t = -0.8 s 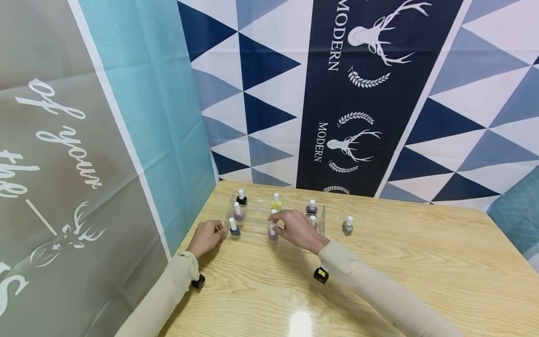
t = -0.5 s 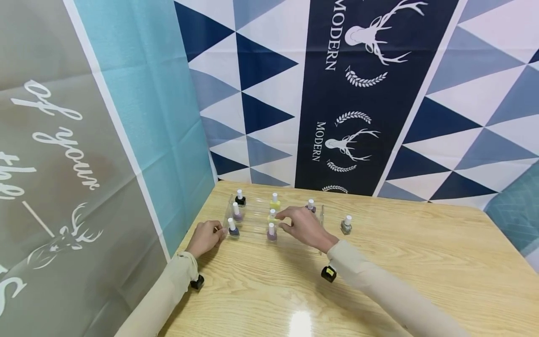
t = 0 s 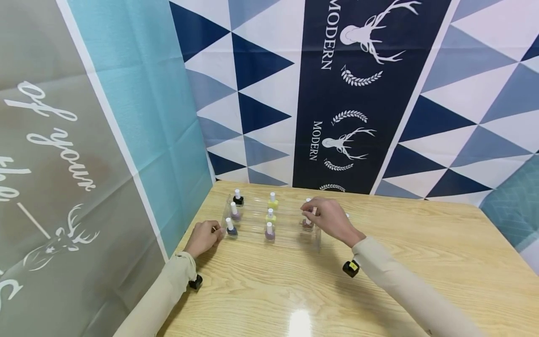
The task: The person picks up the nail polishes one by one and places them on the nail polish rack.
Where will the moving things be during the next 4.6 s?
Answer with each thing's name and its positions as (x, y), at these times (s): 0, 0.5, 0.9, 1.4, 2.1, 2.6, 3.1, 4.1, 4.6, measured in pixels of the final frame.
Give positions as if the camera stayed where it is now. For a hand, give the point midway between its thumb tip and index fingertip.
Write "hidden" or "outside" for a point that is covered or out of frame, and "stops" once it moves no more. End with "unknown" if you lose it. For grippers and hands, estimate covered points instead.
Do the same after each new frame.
right hand: (311, 212) (337, 210) (350, 212) (354, 216) (352, 214) (353, 216) (355, 215) (351, 217) (350, 217)

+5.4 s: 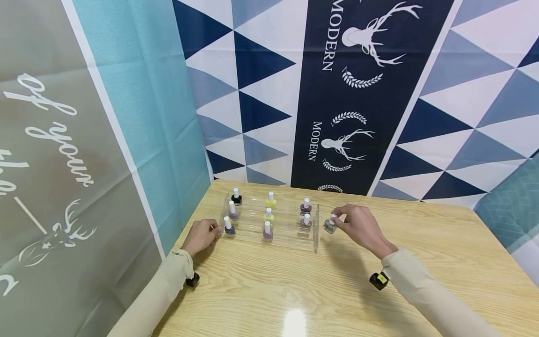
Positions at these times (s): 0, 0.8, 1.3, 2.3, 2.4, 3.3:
gray nail polish bottle with white cap: (330, 225) (321, 227) (316, 228) (308, 235) stops
right hand: (341, 219) (332, 221) (326, 222) (316, 228) stops

